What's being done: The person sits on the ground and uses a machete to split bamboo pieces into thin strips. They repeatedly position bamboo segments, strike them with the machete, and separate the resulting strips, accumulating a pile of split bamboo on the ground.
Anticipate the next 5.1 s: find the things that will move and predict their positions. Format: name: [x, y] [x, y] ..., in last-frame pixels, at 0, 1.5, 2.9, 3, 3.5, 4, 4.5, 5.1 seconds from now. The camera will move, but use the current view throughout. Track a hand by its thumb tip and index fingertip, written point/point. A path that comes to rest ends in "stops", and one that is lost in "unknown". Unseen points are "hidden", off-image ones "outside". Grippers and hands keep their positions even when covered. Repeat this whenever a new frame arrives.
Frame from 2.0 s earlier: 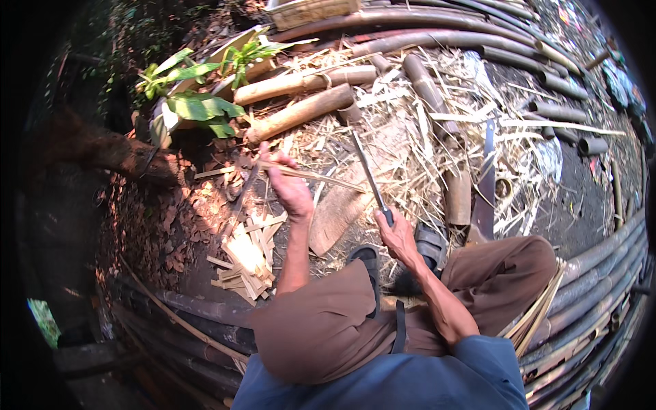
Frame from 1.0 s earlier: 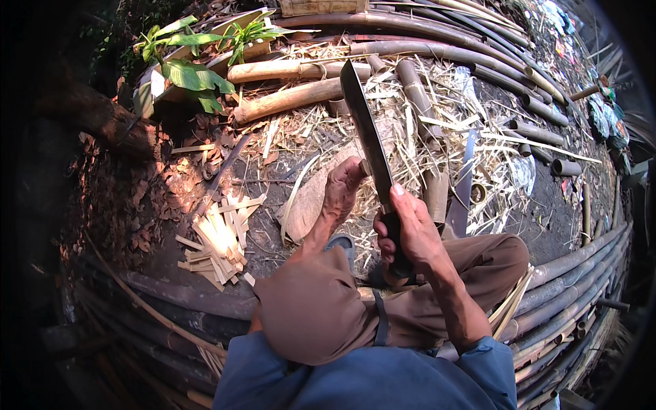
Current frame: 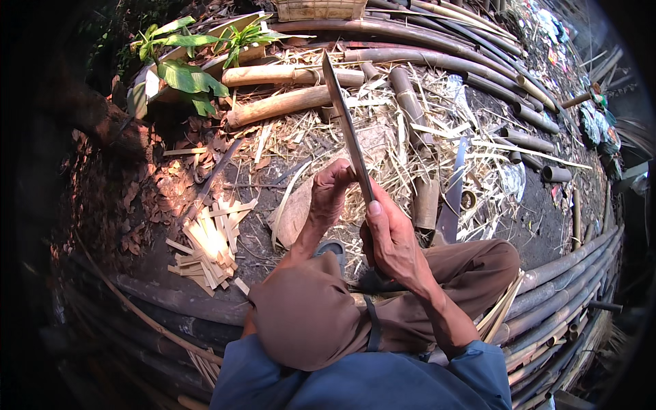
machete: [355, 154] [357, 119] [389, 130] [385, 129] [373, 138] [363, 150] [359, 150] [369, 155]
thin bamboo strip: [354, 172] [347, 148] [378, 146] [376, 145] [372, 142] [375, 143] stops
left hand: [348, 173]/[356, 178] [266, 207]/[270, 203] [405, 117]/[399, 114] [403, 116]/[398, 113] [398, 111]/[391, 108] stops
right hand: [371, 204]/[362, 176] [372, 183]/[364, 163] [392, 152]/[391, 140] [390, 155]/[388, 149] [382, 163]/[378, 160] [369, 173]/[367, 170] [366, 172]/[365, 168] [373, 173]/[375, 177]

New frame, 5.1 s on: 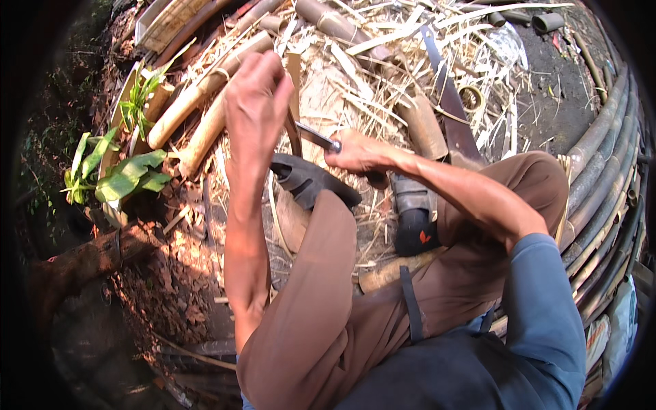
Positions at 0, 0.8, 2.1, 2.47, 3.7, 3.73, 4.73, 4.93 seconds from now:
machete: [308, 132] [303, 151] [329, 211] [334, 195] [286, 229] [298, 220] [336, 188] [330, 190]
thin bamboo strip: [291, 128] [275, 128] [234, 208] [191, 219] [248, 245] [248, 243] [234, 263] [245, 256]
thin bamboo strip: hidden [288, 101] [232, 200] [184, 221] [245, 259] [244, 257] [198, 289] [251, 275]
left hand: [283, 75]/[275, 78] [272, 89]/[262, 93] [178, 181]/[184, 180] [128, 222]/[130, 218] [201, 272]/[217, 260] [201, 273]/[219, 260] [190, 300]/[191, 287] [242, 307]/[245, 298]
right hand: [324, 150]/[332, 150] [334, 169]/[332, 165] [361, 229]/[362, 213] [361, 224]/[373, 212] [316, 245]/[327, 242] [321, 236]/[332, 235] [354, 197]/[366, 198] [355, 202]/[364, 204]

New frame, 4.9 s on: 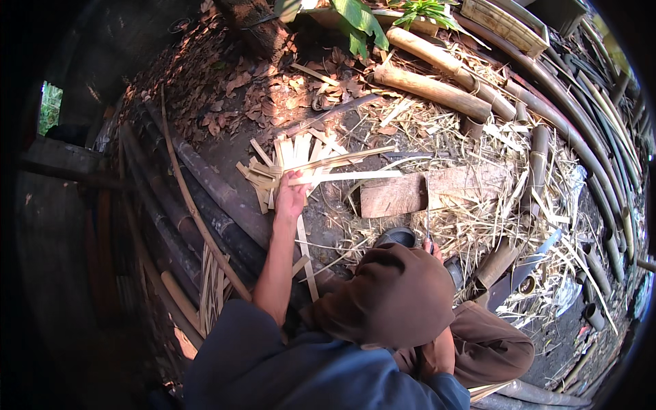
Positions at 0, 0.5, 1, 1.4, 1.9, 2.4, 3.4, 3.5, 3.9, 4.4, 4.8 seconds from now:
machete: [427, 215] [431, 219] [427, 221] [426, 217] [427, 221] [460, 221] [420, 203] [408, 202] [449, 217] [437, 220] [443, 225]
thin bamboo strip: [338, 159] [343, 159] [352, 152] [351, 160] [362, 154] [424, 151] [421, 176] [426, 180] [433, 181] [428, 177] [409, 145]
left hand: [282, 171]/[291, 171] [322, 180]/[328, 189] [330, 159]/[330, 156] [331, 173]/[326, 170] [339, 171]/[334, 167] [417, 125]/[414, 119] [386, 140]/[385, 152] [392, 146]/[390, 158] [407, 150]/[404, 161] [394, 139]/[392, 151] [416, 133]/[422, 124]
right hand: [429, 240]/[425, 247] [423, 250]/[431, 247] [422, 245]/[425, 251] [420, 246]/[424, 249] [420, 248]/[423, 251] [442, 246]/[437, 254] [409, 229]/[405, 235] [401, 231]/[401, 235] [433, 233]/[429, 239] [422, 240]/[419, 245] [433, 245]/[428, 249]

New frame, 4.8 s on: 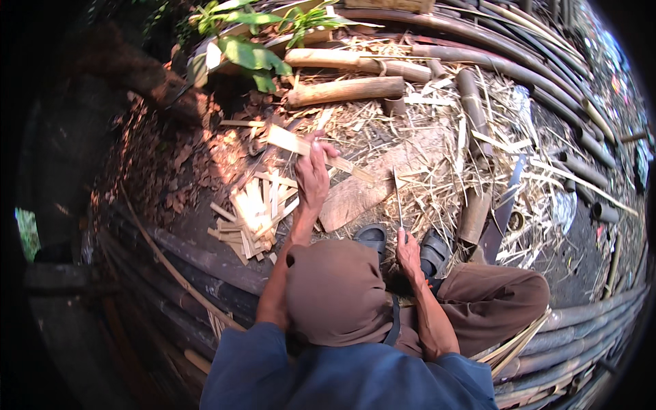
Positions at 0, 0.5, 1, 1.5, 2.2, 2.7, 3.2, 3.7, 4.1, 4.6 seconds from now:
machete: [399, 208] [400, 208] [398, 199] hidden hidden [383, 205] [387, 212] [387, 212] hidden hidden
thin bamboo strip: [323, 156] [287, 213] [230, 218] [209, 351] hidden hidden hidden hidden hidden hidden
thin bamboo strip: [282, 214] [282, 214] [225, 223] [198, 347] hidden hidden hidden hidden hidden hidden
half-round bamboo segment: [475, 111] [475, 111] [475, 111] [475, 111] [475, 111] [475, 111] [469, 110] [476, 97] [376, 146] [286, 156]
left hand: [318, 144]/[323, 133] [305, 204]/[300, 198] [251, 205]/[248, 197] [211, 345]/[203, 344] [221, 329]/[201, 323] [309, 197]/[311, 183] [336, 234]/[336, 226] [336, 222]/[336, 216] [353, 130]/[368, 128] [291, 170]/[303, 169]
right hand: [401, 230]/[400, 236] [405, 232]/[402, 243] [406, 233]/[404, 242] [410, 230]/[410, 239] [399, 237]/[402, 243] [380, 236]/[388, 232] [480, 152]/[472, 155] [486, 110]/[489, 113] [420, 220]/[423, 213] [397, 245]/[399, 232]

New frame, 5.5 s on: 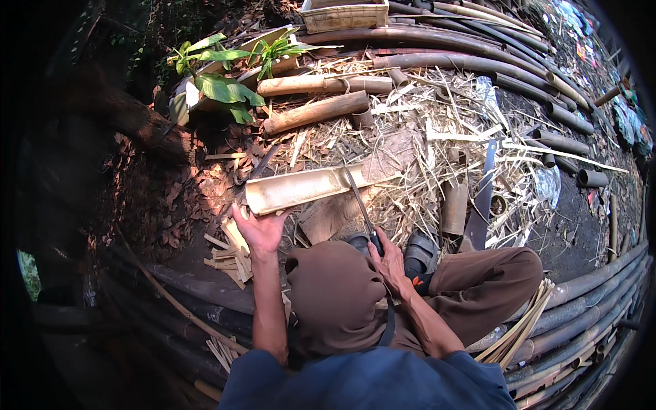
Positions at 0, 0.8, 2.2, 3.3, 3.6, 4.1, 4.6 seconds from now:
machete: [363, 210] [360, 195] [370, 183] [380, 219] [382, 229] [433, 168] [351, 79]
half-round bamboo segment: [318, 183] [334, 134] [327, 132] [349, 138] [319, 132] [395, 198] [292, 185]
left hand: [233, 204]/[261, 185] [316, 112]/[314, 114] [282, 100]/[289, 105] [323, 86]/[333, 89] [235, 118]/[242, 110] [323, 188]/[312, 190] [276, 188]/[274, 182]
right hand: [372, 245]/[378, 227] [377, 240]/[381, 222] [377, 226]/[383, 218] [392, 244]/[398, 246] [394, 256]/[397, 263] [417, 215]/[431, 204] [333, 139]/[346, 125]

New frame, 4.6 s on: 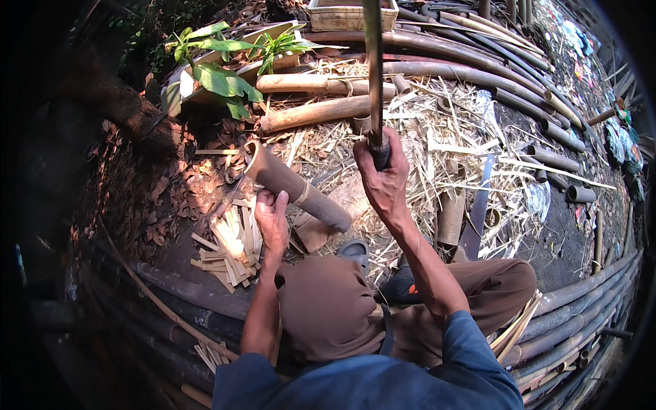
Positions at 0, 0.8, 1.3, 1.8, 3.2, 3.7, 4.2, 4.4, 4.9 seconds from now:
machete: [375, 87] [406, 154] [375, 149] [372, 152] [364, 150] [364, 150] [368, 145] [367, 180] [363, 200]
half-round bamboo segment: [297, 189] [340, 158] [360, 157] [365, 159] [360, 167] [352, 156] [358, 143] [357, 167] [366, 145]
left hand: [282, 191]/[280, 185] [349, 167]/[343, 159] [363, 182]/[358, 174] [369, 183]/[365, 175] [339, 190]/[330, 169] [363, 35]/[357, 20] [331, 36]/[335, 11] [333, 105]/[333, 76] [377, 127]/[363, 120]
right hand: [354, 148]/[368, 135] [414, 207]/[414, 193] [398, 209]/[392, 196] [395, 208]/[396, 194] [389, 205]/[392, 195] [394, 191]/[392, 179] [401, 184]/[397, 179] [390, 202]/[392, 203] [368, 222]/[373, 218]

